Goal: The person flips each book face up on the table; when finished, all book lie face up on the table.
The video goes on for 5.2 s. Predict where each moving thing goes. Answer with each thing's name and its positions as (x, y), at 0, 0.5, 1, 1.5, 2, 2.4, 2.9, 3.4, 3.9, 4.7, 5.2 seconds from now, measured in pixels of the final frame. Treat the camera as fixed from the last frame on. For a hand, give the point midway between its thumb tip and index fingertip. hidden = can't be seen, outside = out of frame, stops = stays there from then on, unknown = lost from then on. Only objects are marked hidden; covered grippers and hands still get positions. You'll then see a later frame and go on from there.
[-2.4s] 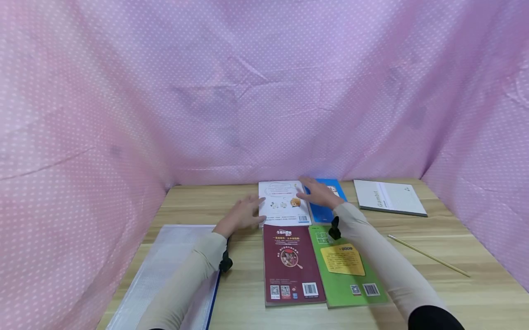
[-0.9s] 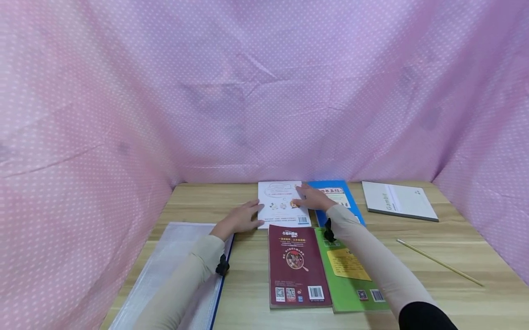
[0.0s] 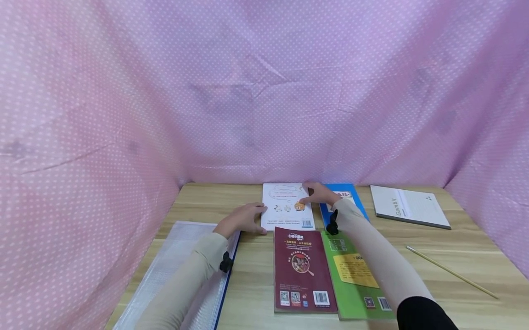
white book with orange cartoon cat cover: (288, 205) (288, 204) (286, 204) (286, 204) (286, 203) (286, 201) (287, 201) (288, 201) (288, 199) (287, 195) (283, 194)
right hand: (299, 192) (300, 192) (301, 192) (303, 188) (305, 184) (305, 182) (307, 187) (307, 185) (306, 181) (297, 172) (291, 172)

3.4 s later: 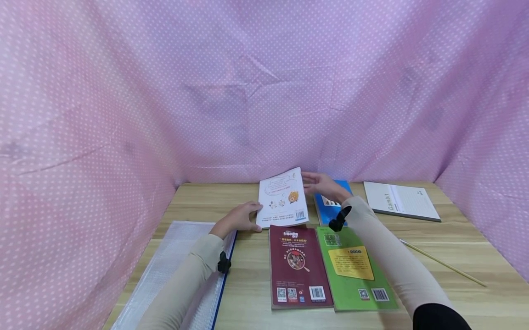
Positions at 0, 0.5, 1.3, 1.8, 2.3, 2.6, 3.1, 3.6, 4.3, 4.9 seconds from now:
white book with orange cartoon cat cover: (283, 198) (283, 196) (282, 192) (278, 191) (276, 191) (274, 191) (271, 191) (266, 191) (260, 191) (254, 191)
right hand: (302, 183) (301, 179) (291, 170) (285, 170) (282, 171) (279, 170) (273, 173) (267, 177) (264, 185) (260, 190)

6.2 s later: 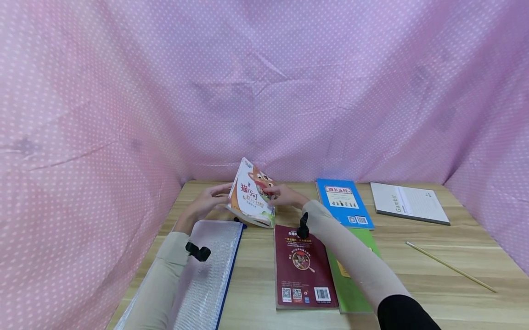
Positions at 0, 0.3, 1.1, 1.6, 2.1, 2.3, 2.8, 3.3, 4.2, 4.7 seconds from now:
white book with orange cartoon cat cover: (251, 194) (252, 195) (262, 197) (269, 199) (275, 199) (276, 200) (280, 201) stops
left hand: (229, 193) (229, 196) (235, 202) (243, 205) (248, 207) (249, 209) (253, 211) (255, 209) stops
right hand: (263, 198) (265, 199) (273, 202) (280, 202) (287, 203) (287, 204) (291, 203) stops

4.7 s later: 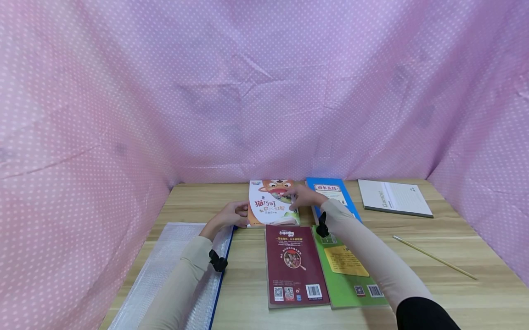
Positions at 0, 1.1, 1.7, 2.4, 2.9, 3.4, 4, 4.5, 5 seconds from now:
left hand: (248, 213) (262, 198) (304, 200) (316, 208) (315, 210) stops
right hand: (284, 203) (290, 193) (319, 188) (336, 194) (336, 195) (337, 196) (338, 193) stops

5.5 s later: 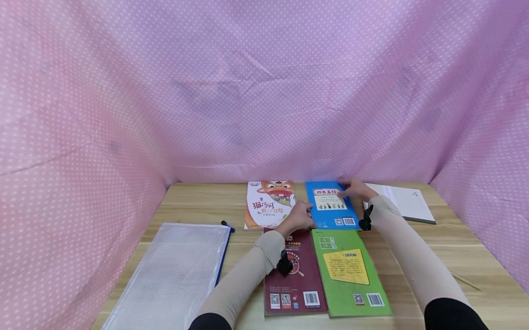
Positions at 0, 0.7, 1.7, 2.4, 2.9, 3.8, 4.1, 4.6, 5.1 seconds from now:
blue book: (332, 204) (332, 204) (333, 204) (334, 201) (333, 199) (328, 195) (326, 193) (322, 193) (313, 192)
left hand: (315, 218) (314, 216) (315, 215) (315, 215) (315, 215) (314, 215) (320, 209) (326, 194) (313, 182)
right hand: (338, 189) (339, 190) (343, 190) (347, 186) (349, 185) (342, 181) (337, 180) (330, 180) (316, 184)

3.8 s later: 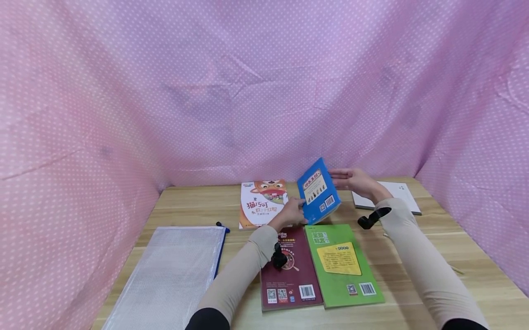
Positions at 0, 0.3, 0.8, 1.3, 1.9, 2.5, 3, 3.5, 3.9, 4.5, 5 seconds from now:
blue book: (318, 192) (317, 190) (312, 190) (305, 190) (296, 191) (294, 192) (292, 193) (292, 195) (293, 197) (299, 199) (305, 201)
left hand: (306, 212) (311, 206) (316, 191) (304, 180) (293, 181) (287, 183) (281, 184) (278, 189) (278, 193) (283, 200) (286, 204)
right hand: (331, 178) (327, 177) (320, 177) (307, 182) (296, 188) (295, 200) (296, 201) (297, 202) (299, 204) (307, 206) (314, 207)

